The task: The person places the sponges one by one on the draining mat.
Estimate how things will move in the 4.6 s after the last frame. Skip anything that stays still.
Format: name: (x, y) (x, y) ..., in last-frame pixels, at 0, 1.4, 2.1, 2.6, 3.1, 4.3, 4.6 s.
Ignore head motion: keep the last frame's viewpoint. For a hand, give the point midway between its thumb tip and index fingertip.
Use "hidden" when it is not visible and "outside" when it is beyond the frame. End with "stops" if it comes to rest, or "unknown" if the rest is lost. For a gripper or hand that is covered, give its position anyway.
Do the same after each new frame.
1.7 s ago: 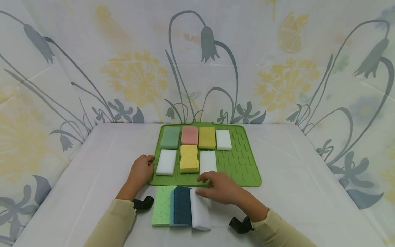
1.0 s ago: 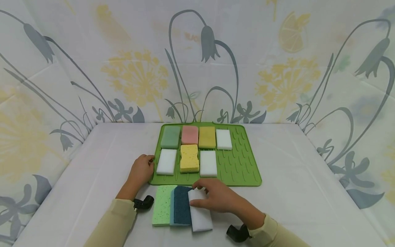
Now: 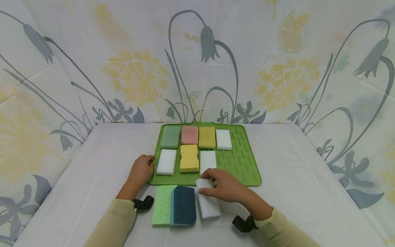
white sponge: (208, 198) (226, 168) (228, 164) stops
right hand: (202, 185) (221, 157) (223, 153) (221, 154) (221, 154) (217, 156) (209, 161)

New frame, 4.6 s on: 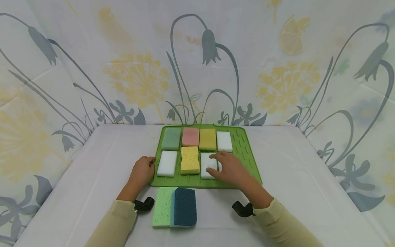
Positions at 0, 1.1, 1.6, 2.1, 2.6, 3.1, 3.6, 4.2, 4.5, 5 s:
dark blue scouring sponge: (184, 207) (184, 207) (185, 207) (184, 208) (188, 209) (197, 201) (207, 186) (220, 167) (226, 158) (234, 150)
right hand: (210, 163) (182, 189) (178, 194) (176, 196) (179, 198) (188, 189) (200, 175) (213, 156) (219, 148) (228, 141)

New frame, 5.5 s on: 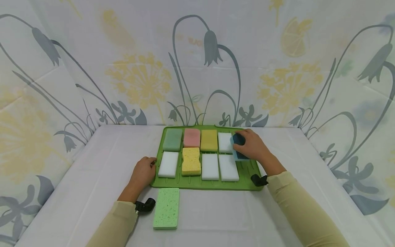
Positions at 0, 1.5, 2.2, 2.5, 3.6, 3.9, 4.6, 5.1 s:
right hand: (236, 138) (237, 134) (237, 134) (237, 134) (216, 150) (205, 157) (185, 175) (172, 186)

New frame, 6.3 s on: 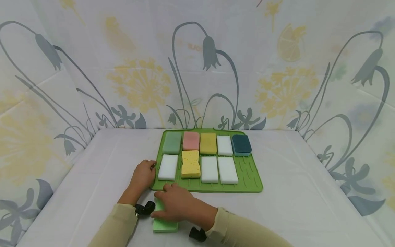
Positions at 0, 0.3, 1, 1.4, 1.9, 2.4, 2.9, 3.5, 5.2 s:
light green speckled sponge: (166, 211) (166, 212) (177, 213) (189, 206) (201, 195) (214, 182) (228, 174) (238, 170) (246, 171)
right hand: (155, 205) (155, 207) (165, 203) (174, 196) (187, 184) (202, 171) (216, 163) (226, 159) (236, 160)

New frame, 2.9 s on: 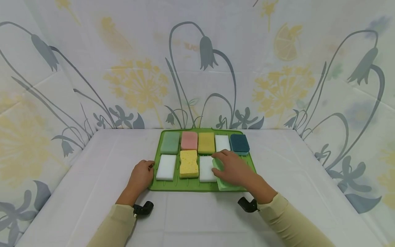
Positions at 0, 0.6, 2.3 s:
light green speckled sponge: (226, 173) (236, 169) (244, 170)
right hand: (214, 163) (224, 159) (235, 159)

